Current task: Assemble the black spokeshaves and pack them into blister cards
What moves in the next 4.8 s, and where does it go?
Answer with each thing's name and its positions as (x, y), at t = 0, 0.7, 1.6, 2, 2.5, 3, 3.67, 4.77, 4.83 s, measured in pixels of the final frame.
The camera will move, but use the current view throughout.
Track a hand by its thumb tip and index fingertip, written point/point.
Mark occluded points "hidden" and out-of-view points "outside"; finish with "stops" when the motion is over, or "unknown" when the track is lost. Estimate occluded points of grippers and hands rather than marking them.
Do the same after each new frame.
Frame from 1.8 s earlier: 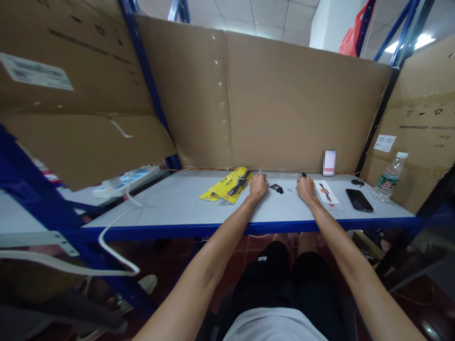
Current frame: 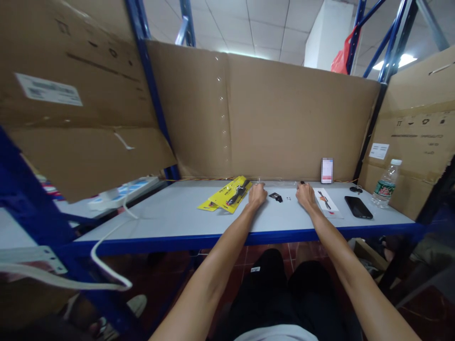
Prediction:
yellow and white backing card: (233, 193) (233, 193) (233, 193) (233, 193) (233, 193) (238, 192) (247, 173) (256, 181) (258, 181)
left hand: (262, 191)/(265, 185) (262, 191)/(266, 185) (263, 193)/(268, 189) (265, 192)/(270, 189) (279, 201)/(282, 199) (244, 192)/(236, 185) (245, 166)/(249, 170) unknown
right hand: (301, 189)/(298, 189) (302, 189)/(299, 188) (300, 190)/(296, 190) (299, 191)/(296, 190) (289, 196)/(287, 196) (291, 190)/(290, 192) (291, 190)/(290, 191) (264, 198)/(262, 197) (263, 198)/(262, 196)

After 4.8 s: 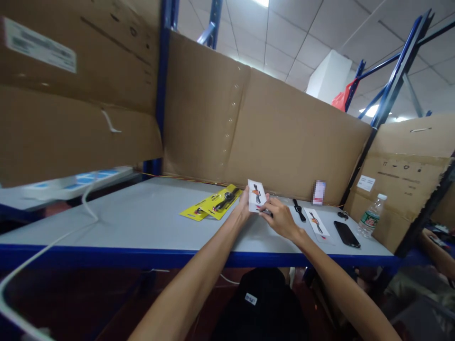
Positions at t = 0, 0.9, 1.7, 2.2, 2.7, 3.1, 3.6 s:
yellow and white backing card: (257, 195) (253, 195) (251, 195) (246, 196) (285, 237) (323, 227) (317, 221)
right hand: (261, 214)/(260, 212) (259, 210)/(256, 211) (258, 207)/(256, 216) (258, 213)/(257, 219) (318, 267)/(318, 283) (340, 234)/(342, 247) (301, 225)/(303, 235)

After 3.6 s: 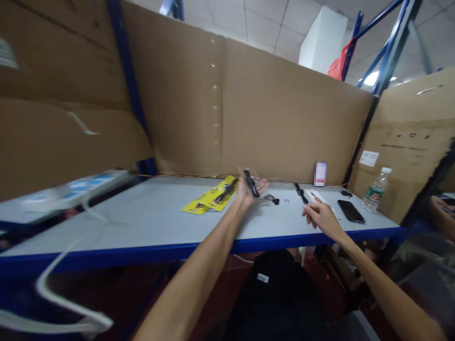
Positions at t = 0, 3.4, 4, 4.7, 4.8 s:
black spokeshave: hidden (301, 192) (299, 192) (290, 190) (289, 188)
clear plastic blister shell: hidden (281, 191) (274, 181) (265, 183) (265, 183)
right hand: (302, 208)/(305, 217) (304, 183)/(300, 187) (304, 184)/(300, 187) (293, 182)/(292, 185) (290, 181)/(289, 185)

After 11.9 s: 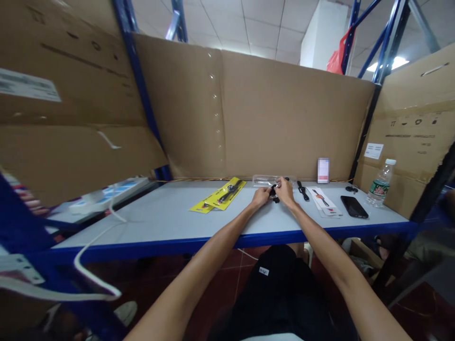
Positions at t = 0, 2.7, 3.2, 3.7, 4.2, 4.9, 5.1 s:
black spokeshave: (274, 189) hidden (271, 183) (284, 177) (305, 188) stops
yellow and white backing card: (225, 193) (225, 193) (225, 193) (225, 193) (225, 193) (232, 187) (235, 187)
black spokeshave: (230, 191) (230, 191) (230, 191) (230, 191) (230, 191) (235, 185) (238, 186)
clear plastic blister shell: (230, 191) (230, 191) (230, 191) (230, 191) (230, 191) (235, 185) (238, 186)
right hand: (278, 188)/(275, 183) (285, 181)/(285, 182) (288, 185)/(289, 173) (287, 183)/(288, 184) (311, 190)/(314, 190) (311, 183)/(310, 183) (312, 183)/(311, 183)

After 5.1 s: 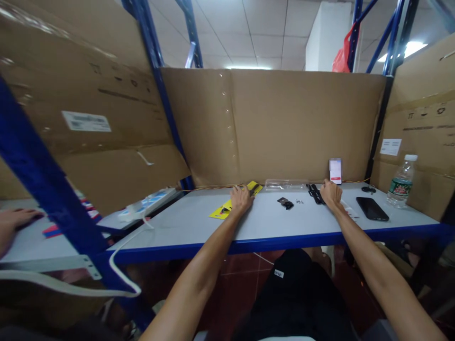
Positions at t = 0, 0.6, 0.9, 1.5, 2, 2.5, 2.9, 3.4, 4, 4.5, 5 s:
yellow and white backing card: (249, 192) (245, 196) (242, 199) (246, 216) (260, 231) (251, 232) (258, 232) (332, 262) (337, 204) stops
black spokeshave: (252, 191) hidden hidden hidden hidden hidden hidden (252, 214) (254, 214) (254, 213) (256, 208)
clear plastic blister shell: (252, 191) hidden hidden hidden hidden hidden hidden (252, 214) (252, 217) (253, 218) (254, 210)
right hand: (324, 185)/(323, 185) (325, 184)/(323, 184) (326, 185)/(324, 184) (268, 235)/(269, 245) (268, 255)/(266, 261) (279, 254)/(280, 244) (280, 253)/(266, 252) (399, 310)/(400, 306) (350, 222)/(344, 220) (270, 224)/(261, 222) (260, 213)/(256, 207)

